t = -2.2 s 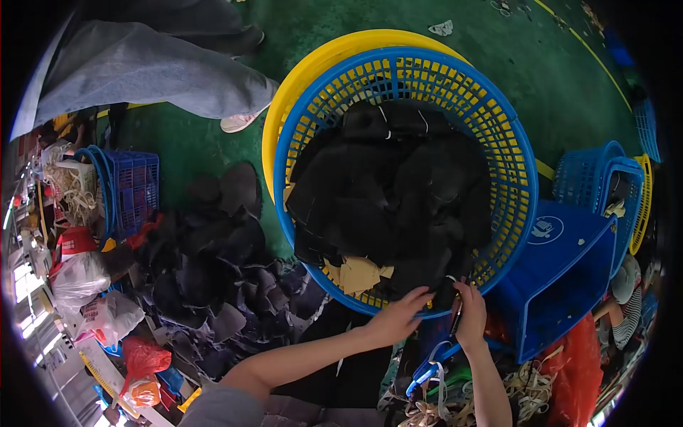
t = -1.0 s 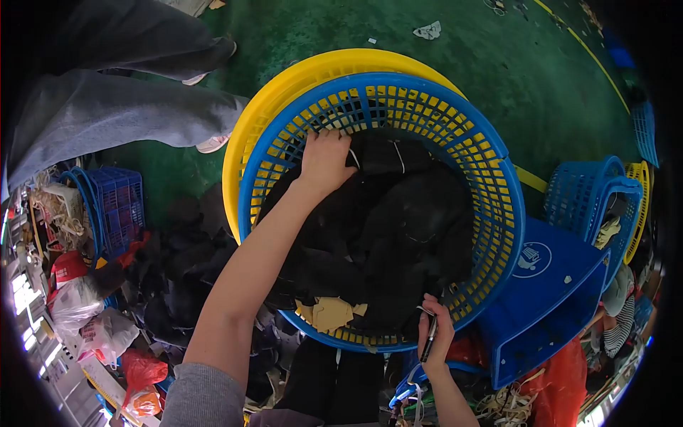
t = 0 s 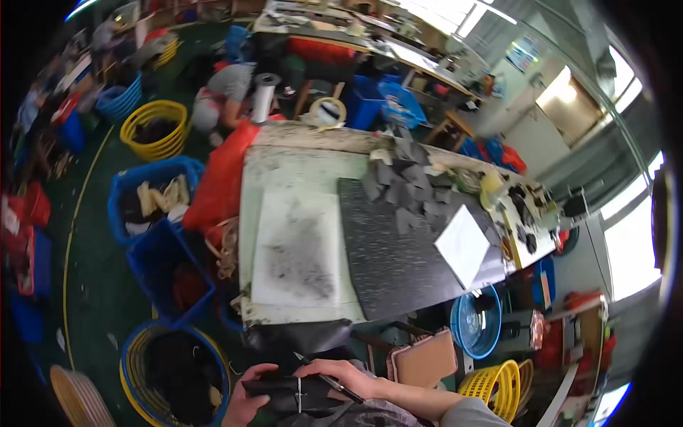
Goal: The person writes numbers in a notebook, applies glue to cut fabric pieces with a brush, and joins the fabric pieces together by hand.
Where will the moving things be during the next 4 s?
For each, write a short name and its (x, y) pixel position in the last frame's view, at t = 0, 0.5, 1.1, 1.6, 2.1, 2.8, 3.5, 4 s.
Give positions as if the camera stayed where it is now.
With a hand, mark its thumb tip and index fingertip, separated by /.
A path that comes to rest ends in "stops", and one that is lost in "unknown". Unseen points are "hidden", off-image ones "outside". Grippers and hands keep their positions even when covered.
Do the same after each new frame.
banded bundle of black fabric pieces: (293, 395) (391, 285) (446, 234) (442, 233) stops
black pen: (333, 382) (475, 260) (480, 251) (471, 248) (480, 233) stops
left hand: (271, 394)/(270, 369) (380, 289)/(377, 278) (445, 236)/(436, 228) (438, 236)/(437, 231) (435, 232)/(432, 233) (437, 231)/(435, 229) (432, 234)/(430, 227) (432, 234)/(429, 228)
right hand: (324, 393)/(303, 368) (459, 261)/(460, 247) (465, 256)/(464, 253) (455, 250)/(456, 248) (466, 235)/(465, 236) (461, 233)/(462, 234) stops

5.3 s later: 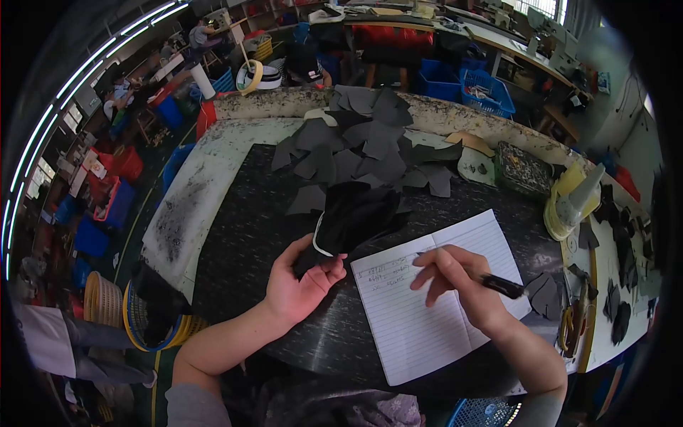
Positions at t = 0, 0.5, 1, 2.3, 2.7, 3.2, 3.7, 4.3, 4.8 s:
banded bundle of black fabric pieces: (348, 222) (337, 278) (323, 217) (353, 232) (357, 237) (355, 233) hidden hidden hidden
black pen: (480, 278) (434, 311) (486, 269) (473, 278) (468, 282) (478, 278) (477, 278) (479, 278) (480, 283)
left hand: (303, 240)/(328, 237) (306, 288)/(322, 295) (281, 238)/(310, 231) (314, 233)/(344, 222) (313, 237)/(339, 228) (316, 235)/(344, 224) unknown
right hand: (435, 253)/(417, 267) (369, 282)/(377, 301) (445, 236)/(433, 239) (431, 268)/(440, 272) (422, 271)/(432, 273) (435, 266)/(443, 269) (434, 263)/(443, 267) stops

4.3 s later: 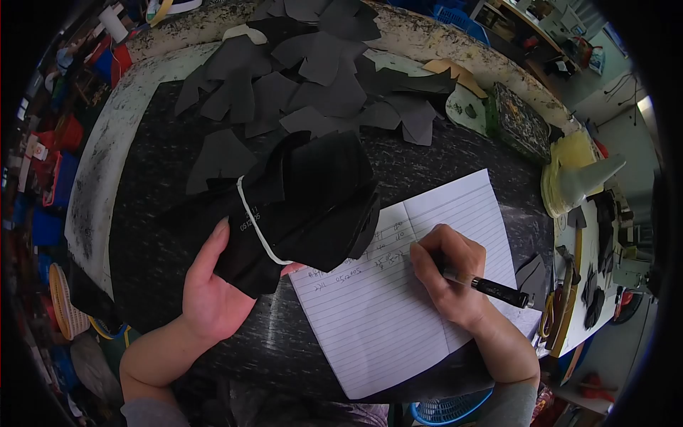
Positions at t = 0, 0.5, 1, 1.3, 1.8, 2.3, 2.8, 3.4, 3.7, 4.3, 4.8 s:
banded bundle of black fabric pieces: hidden hidden (137, 327) (163, 397) (101, 336) (142, 333) hidden hidden hidden hidden hidden
black pen: (475, 283) (475, 291) (517, 283) (263, 400) hidden hidden hidden (389, 404) (397, 399) (468, 362) (521, 317)
lined notebook: (403, 284) (403, 284) (403, 284) (403, 284) (403, 284) (403, 284) (403, 284) (434, 268) (435, 271) (437, 281) (507, 267)
right hand: (413, 251)/(423, 258) (416, 249)/(425, 257) (489, 245)/(498, 218) (208, 365)/(208, 349) (132, 304)/(134, 301) (124, 324)/(127, 322) (111, 342)/(115, 336) (356, 409)/(379, 370) (379, 413)/(370, 399) (426, 359)/(475, 332) (494, 319)/(519, 296)

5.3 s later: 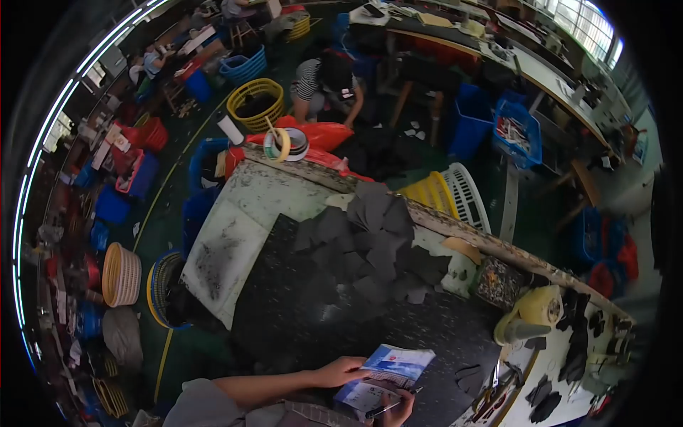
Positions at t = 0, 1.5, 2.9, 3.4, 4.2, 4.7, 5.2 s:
black pen: (391, 404) (491, 317) hidden hidden hidden hidden hidden
lined notebook: (386, 379) (262, 181) stops
stack of grey fabric pieces: (540, 392) (540, 392) (540, 392) (540, 392) (548, 391) (361, 339) (334, 328)
stack of black fabric pieces: (546, 407) (546, 407) (546, 407) (546, 407) (546, 407) (546, 403) (496, 397)
notched grey fabric piece: hidden hidden hidden (475, 383) (475, 383) (475, 383) (460, 381)
left hand: (368, 370)/(370, 363) (505, 285)/(518, 265) (481, 293)/(507, 284) (474, 289)/(498, 283) (452, 421)/(473, 411) (357, 355)/(366, 334) outside/(480, 407)
right hand: (392, 380)/(402, 374) (485, 314)/(507, 304) (369, 408)/(372, 397) (377, 409)/(380, 406) (538, 407)/(546, 402) (555, 409)/(562, 414) outside/(516, 415)

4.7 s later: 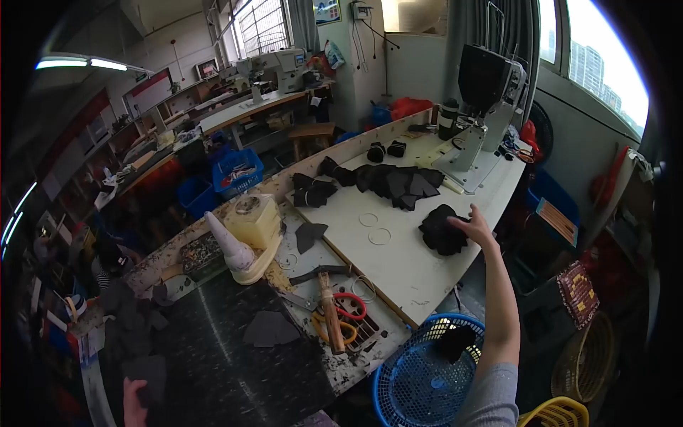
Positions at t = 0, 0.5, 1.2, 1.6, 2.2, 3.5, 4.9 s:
stack of black fabric pieces: (444, 230) (300, 308) (179, 359) stops
notched grey fabric piece: (273, 328) (254, 341) (228, 357) (187, 402) (179, 408) outside (226, 245)
single black fabric piece: hidden hidden hidden hidden (177, 381) (175, 402) (175, 402)
pale plastic cone cap: (232, 246) (232, 246) (232, 246) (232, 246) (232, 246) (232, 246) (236, 217)
left hand: (142, 384)/(139, 366) (270, 376)/(256, 332) (177, 386)/(194, 373) (156, 408)/(163, 401) (139, 410)/(140, 409) (169, 426)/(158, 408) (201, 225)/(207, 223)
right hand: (454, 212)/(475, 200) (288, 332)/(300, 283) (215, 359)/(200, 353) (169, 370)/(161, 364) (186, 407)/(182, 396) outside (234, 232)/(240, 214)

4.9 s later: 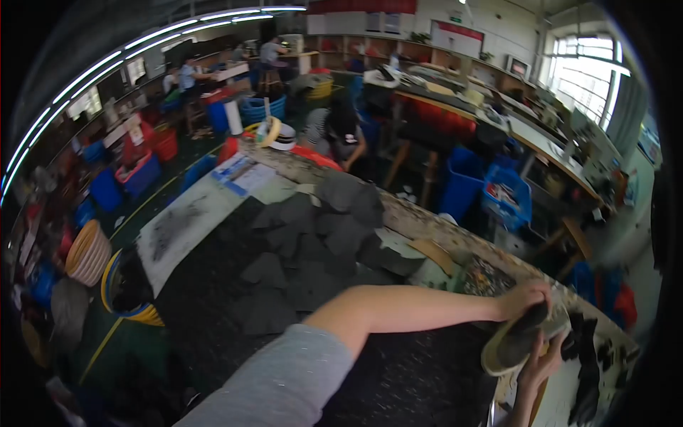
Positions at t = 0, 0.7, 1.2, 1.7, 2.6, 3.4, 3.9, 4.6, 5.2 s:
notched grey fabric piece: (523, 331) (528, 314) (533, 318) (534, 309) (293, 415) (300, 415) outside (307, 422) (301, 422)
single black fabric piece: (310, 412) (310, 412) (310, 412) (310, 412) (310, 412) (310, 412) (310, 412) (326, 422) (321, 411)
pale plastic cone cap: (555, 326) (602, 339) (581, 310) stops
yellow glue brush: hidden (507, 358) (507, 358) (547, 375) outside (540, 385) (513, 355) stops
left hand: (542, 304)/(545, 307) (547, 301)/(550, 316) (543, 301)/(544, 311) (542, 284)/(539, 281) (265, 416)/(273, 415) (276, 404)/(280, 403) (293, 416)/(310, 413) (290, 418)/(307, 412) (291, 401)/(298, 396)
right hand: (541, 335)/(557, 325) (625, 341)/(623, 324) (521, 361)/(538, 341) (550, 381)/(553, 372) outside (553, 376)/(551, 378) outside outside (350, 380)/(354, 367)

